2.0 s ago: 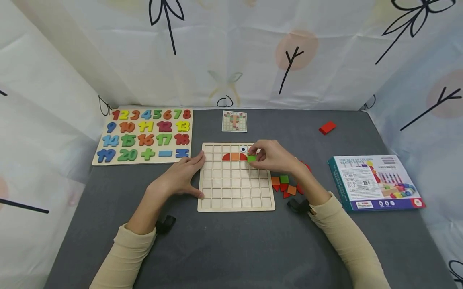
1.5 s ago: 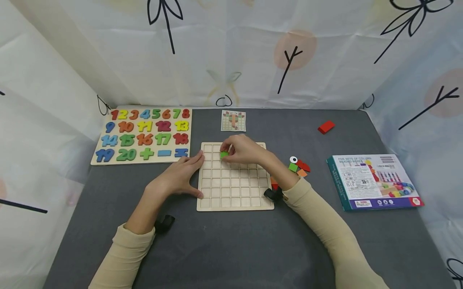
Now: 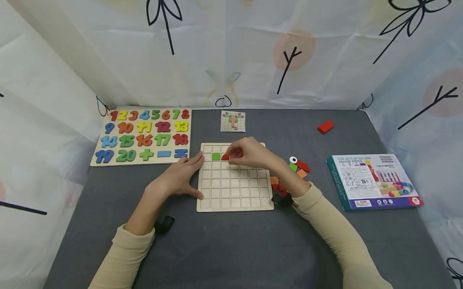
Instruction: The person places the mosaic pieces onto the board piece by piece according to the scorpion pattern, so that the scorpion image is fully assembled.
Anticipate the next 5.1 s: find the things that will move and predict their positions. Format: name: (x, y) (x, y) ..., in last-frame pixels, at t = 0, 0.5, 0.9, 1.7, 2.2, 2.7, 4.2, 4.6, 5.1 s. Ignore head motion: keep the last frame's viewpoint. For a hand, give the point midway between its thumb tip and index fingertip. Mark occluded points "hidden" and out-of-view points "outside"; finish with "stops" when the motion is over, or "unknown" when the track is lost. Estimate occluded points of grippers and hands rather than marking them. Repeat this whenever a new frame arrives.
red quarter-circle tile: (282, 187) (282, 187) (282, 187) (283, 186) (283, 186) (283, 185) (223, 148) (218, 147) (216, 149)
right hand: (227, 160) (261, 165) (278, 183) (282, 188) (281, 190) (281, 189) (220, 150) (214, 149) (213, 148)

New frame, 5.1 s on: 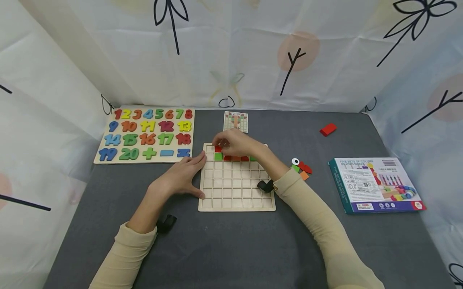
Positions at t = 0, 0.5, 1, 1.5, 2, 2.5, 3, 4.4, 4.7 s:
red quarter-circle tile: (303, 166) (303, 166) (303, 166) (302, 165) (302, 165) (300, 164) (300, 163) (244, 156) (226, 154)
right hand: (216, 148) (222, 151) (255, 159) (289, 163) (300, 166) (299, 166) (299, 167) (240, 160) (225, 154)

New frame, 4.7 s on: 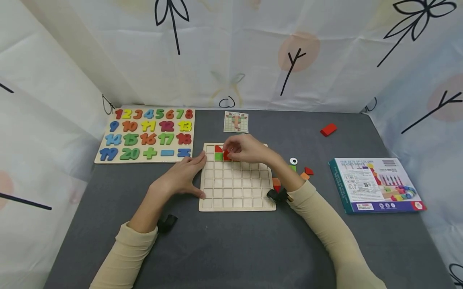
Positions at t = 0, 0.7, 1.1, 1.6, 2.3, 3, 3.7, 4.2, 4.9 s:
red quarter-circle tile: (226, 153) (210, 155) stops
green square tile: (286, 180) (286, 180) (286, 180) (286, 180) (286, 180) (286, 180) (286, 180) (288, 179) (268, 171)
right hand: (225, 154) (207, 153) (206, 154) (210, 155) (240, 159) (289, 173) (289, 182) (289, 183) (270, 175)

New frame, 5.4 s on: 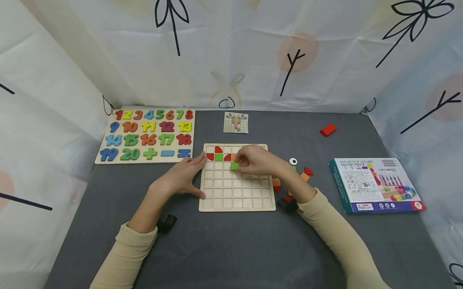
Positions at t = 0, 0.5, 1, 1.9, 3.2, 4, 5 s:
green square tile: (294, 168) (294, 168) (294, 168) (292, 169) (261, 165) (246, 165) (245, 166)
right hand: (236, 168) (228, 167) (236, 167) (291, 172) (260, 168) (244, 167) (267, 169)

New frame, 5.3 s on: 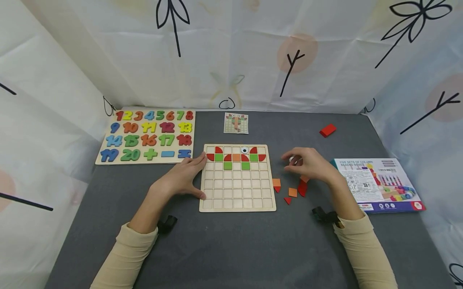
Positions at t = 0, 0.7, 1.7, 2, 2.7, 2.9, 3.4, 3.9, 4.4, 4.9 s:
round white eye tile: (293, 161) (293, 160) (261, 155) (244, 153) (228, 150) stops
right hand: (284, 165) (291, 161) (258, 157) (241, 154) (224, 151) (224, 151) (226, 149) (241, 153) (269, 168) (280, 182)

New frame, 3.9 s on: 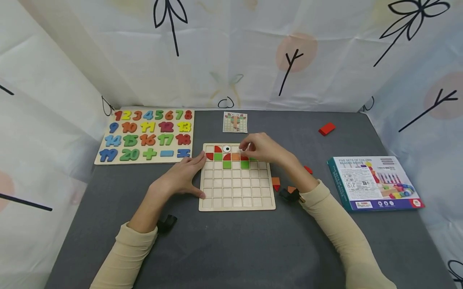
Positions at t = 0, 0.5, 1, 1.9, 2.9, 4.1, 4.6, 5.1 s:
orange square tile: (276, 181) (276, 181) (276, 181) (277, 179) (242, 164) (236, 165) stops
right hand: (240, 152) (268, 167) (279, 181) (279, 181) (243, 165) (237, 166) stops

